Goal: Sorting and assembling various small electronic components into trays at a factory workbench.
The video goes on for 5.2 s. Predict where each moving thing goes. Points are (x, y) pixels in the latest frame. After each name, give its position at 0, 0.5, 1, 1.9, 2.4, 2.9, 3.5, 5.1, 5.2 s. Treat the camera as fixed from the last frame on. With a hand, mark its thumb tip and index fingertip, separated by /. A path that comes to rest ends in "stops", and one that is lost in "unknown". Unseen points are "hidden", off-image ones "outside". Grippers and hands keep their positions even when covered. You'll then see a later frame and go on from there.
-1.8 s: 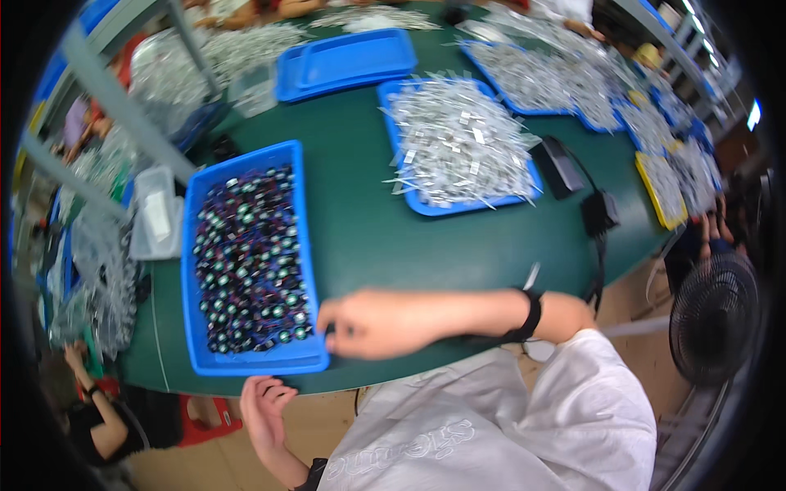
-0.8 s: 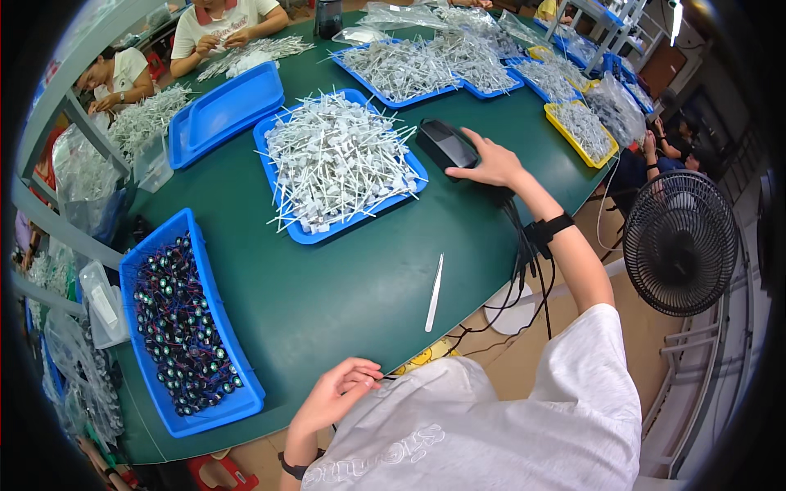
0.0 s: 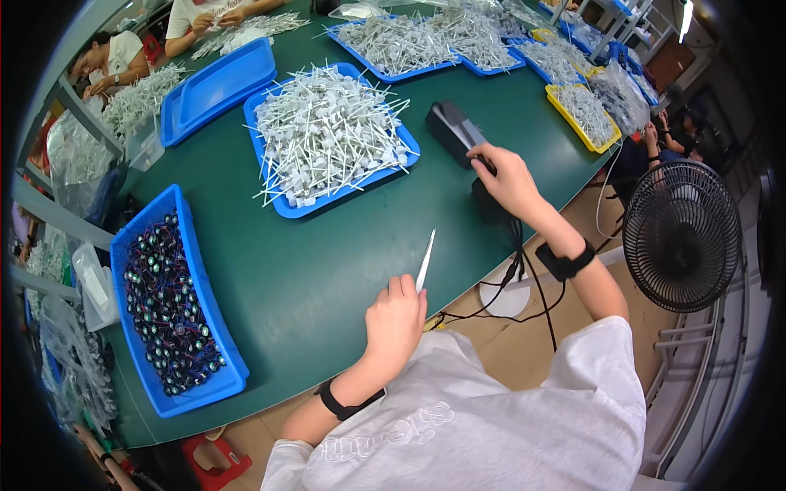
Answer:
blue tray heaped with white plastic stems: (329, 137) (329, 137) (329, 137) (329, 137) (374, 142) (410, 143) (445, 140) (446, 133) (446, 133)
gray and black power bank: (456, 133) (464, 169) (460, 183) (446, 200) (433, 231) (435, 251) stops
black box with cables: (491, 200) (478, 238) (389, 303) (396, 315) (422, 360) (422, 359) (410, 330) (406, 322) (404, 320)
metal tweezers: (425, 264) (347, 264) (342, 270) stops
white plastic stem with round head: hidden hidden hidden hidden hidden hidden (480, 204) (457, 63) hidden
left hand: (422, 293)/(406, 294) (357, 295)/(350, 303) (418, 316)/(364, 269) (406, 348)/(356, 322) (388, 386)/(390, 354) (392, 385)/(399, 352) (412, 366)/(387, 347) (414, 353)/(375, 336) (411, 351)/(370, 331)
right hand: (478, 164)/(476, 157) (473, 221)/(468, 211) (380, 299)/(370, 289) (416, 154)/(420, 162) (470, 128)/(465, 132) (490, 108)/(490, 112) (502, 98)/(501, 99) (462, 81)/(455, 77) (442, 87)/(436, 83)

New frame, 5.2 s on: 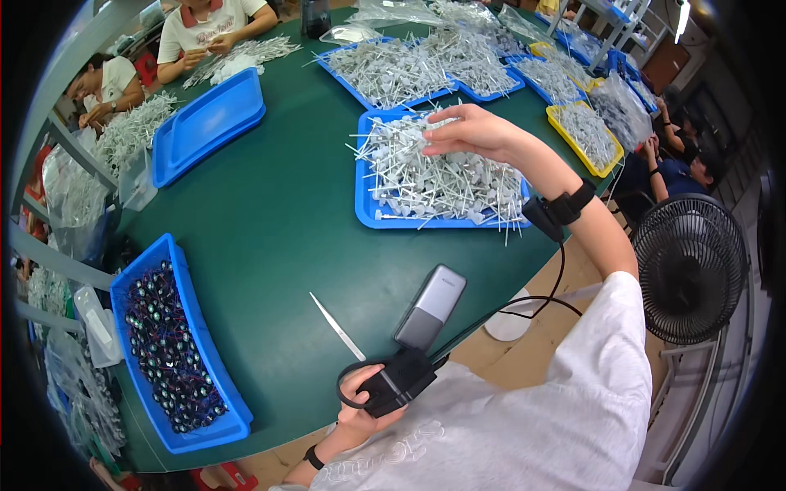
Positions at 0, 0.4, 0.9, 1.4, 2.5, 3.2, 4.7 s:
blue tray heaped with white plastic stems: (441, 173) (441, 173) (441, 173) (441, 173) (441, 173) (441, 173) (502, 153)
left hand: (408, 400)/(366, 391) (406, 404)/(372, 388) (368, 416)/(376, 384) (366, 411)/(364, 379) (367, 409)/(353, 400) (397, 410)/(360, 403) (406, 398)/(368, 393)
right hand: (435, 130)/(429, 122) (448, 106)/(448, 108) (452, 103)/(441, 109) (445, 119)/(429, 124) (426, 115)/(395, 125) (431, 207)/(416, 212) (545, 187)/(538, 189)

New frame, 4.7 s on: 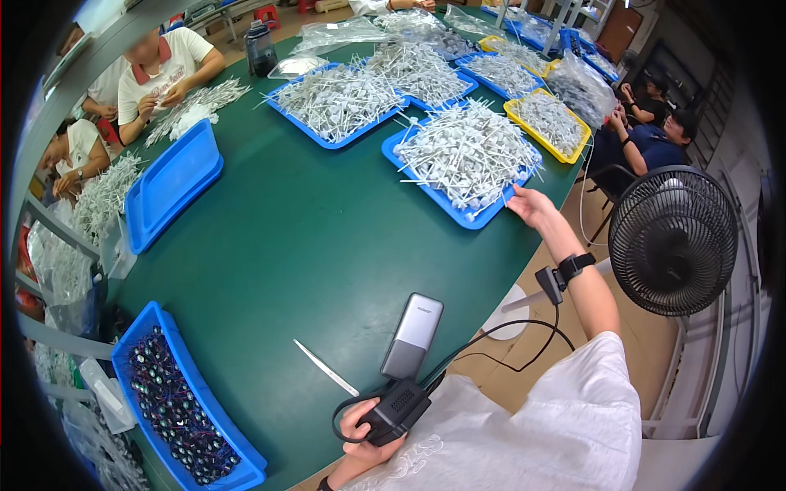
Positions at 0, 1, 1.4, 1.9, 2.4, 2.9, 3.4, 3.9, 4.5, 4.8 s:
blue tray heaped with white plastic stems: (464, 160) (478, 152) stops
black box with cables: (394, 412) (403, 409) (402, 407) (403, 406) (392, 406) (394, 410) (393, 404) (385, 404) (363, 371) (395, 313)
left hand: (406, 423)/(365, 426) (419, 425)/(380, 415) (420, 422)/(375, 410) (420, 420)/(376, 410) (407, 420)/(364, 414) (407, 423)/(364, 417) (410, 419)/(368, 410) (404, 415)/(366, 402) (359, 394)/(319, 354) (312, 386)/(304, 366)
right hand: (514, 184)/(508, 188) (394, 135)/(395, 134) (407, 126)/(409, 125) (402, 124)/(402, 122) (368, 155)/(367, 152) (505, 126)/(502, 122) (397, 343)/(385, 326) (406, 438)/(373, 382) (379, 389)/(373, 337) (409, 322)/(391, 303)

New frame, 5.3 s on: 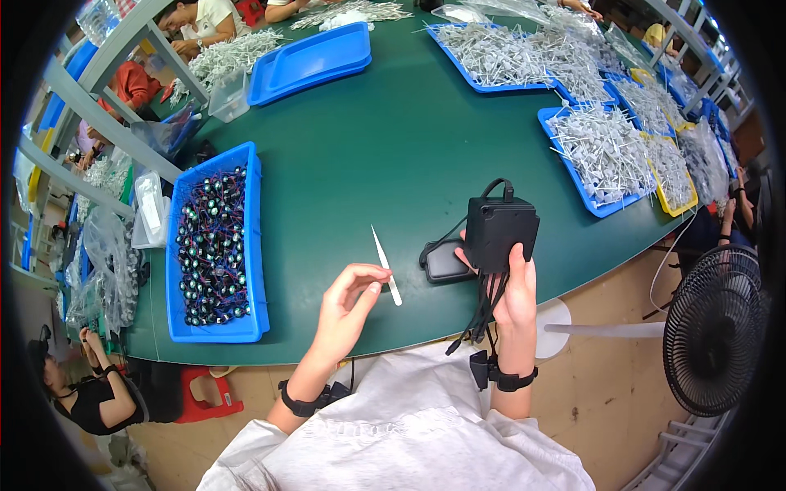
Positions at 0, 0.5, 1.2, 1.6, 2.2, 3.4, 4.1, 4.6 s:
gray and black power bank: (457, 260) (457, 260) (457, 260) (452, 263) (492, 138) (508, 122) stops
black box with cables: (501, 233) (499, 233) (482, 235) (476, 232) (504, 110) (470, 120) stops
left hand: (379, 287)/(385, 277) (351, 296)/(357, 288) (341, 306)/(345, 304) (337, 307)/(340, 306) (342, 310)/(346, 310) stops
right hand: (523, 240)/(494, 222) (493, 260)/(524, 223) (466, 268)/(519, 220) (467, 285)/(493, 224) (503, 148)/(526, 88) (488, 138)/(480, 123) (416, 378)/(405, 337) (624, 442)/(570, 481)

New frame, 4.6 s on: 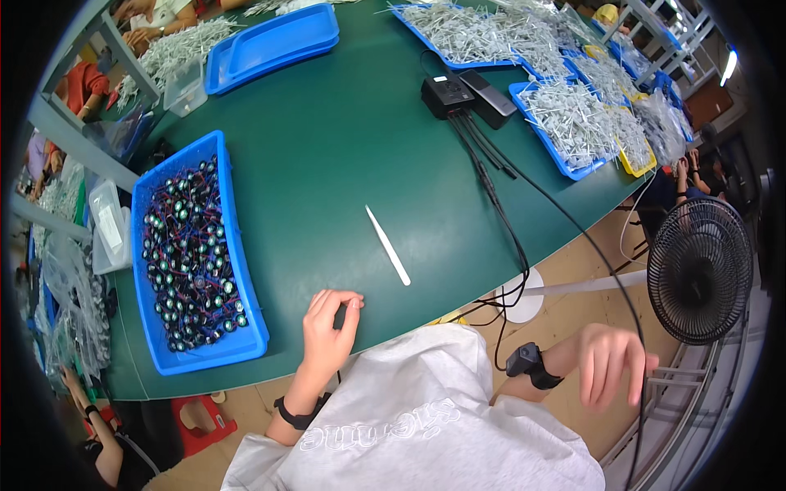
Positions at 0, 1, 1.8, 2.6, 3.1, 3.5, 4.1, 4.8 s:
metal tweezers: (388, 247) (388, 247) (388, 247) (388, 247) (388, 247) (388, 247) (371, 242) (312, 280)
blue tray of round black and white components: hidden hidden hidden outside outside hidden outside (395, 184)
left hand: (352, 300)/(353, 300) (267, 358)/(248, 352) (379, 314)/(373, 296) (364, 309)/(365, 299) (366, 306)/(368, 300) (381, 296)/(378, 284) (403, 261)/(386, 251) (333, 278)/(321, 280)
right hand: (653, 366)/(619, 410) (390, 259)/(397, 242) (567, 413)/(546, 414) unknown

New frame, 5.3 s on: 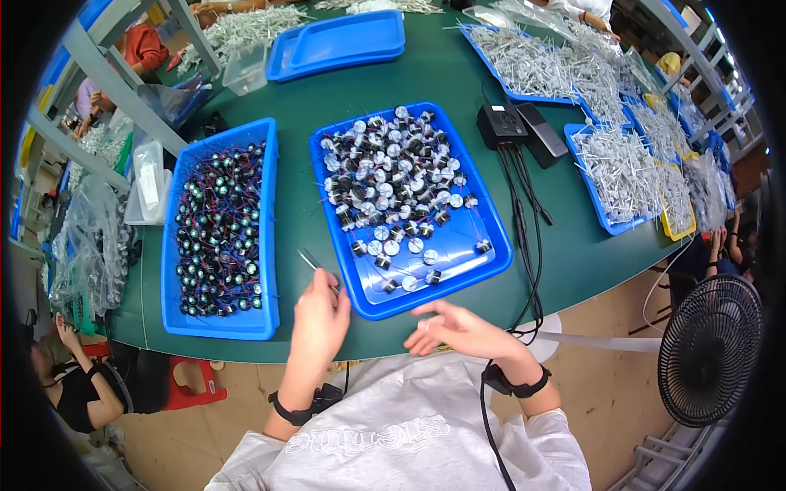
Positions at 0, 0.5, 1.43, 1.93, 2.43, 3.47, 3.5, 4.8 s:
metal tweezers: (319, 273) (338, 275) (307, 245) (310, 258) (459, 277) (420, 289) (408, 286) (147, 302)
blue tray of round black and white components: (408, 206) (410, 206) (399, 193) stops
left hand: (343, 291)/(332, 287) (340, 301)/(337, 268) (310, 291)/(315, 246) (308, 287)/(303, 245) (429, 327)/(418, 291) (417, 304)/(428, 287) (404, 300)/(414, 282) (151, 314)/(142, 300)
right hand: (425, 322)/(414, 310) (512, 255)/(516, 243) (486, 254)/(482, 258) (491, 262)/(492, 265) (449, 292)/(438, 275) (456, 292)/(447, 266) (460, 288)/(452, 257) (476, 367)/(461, 356)

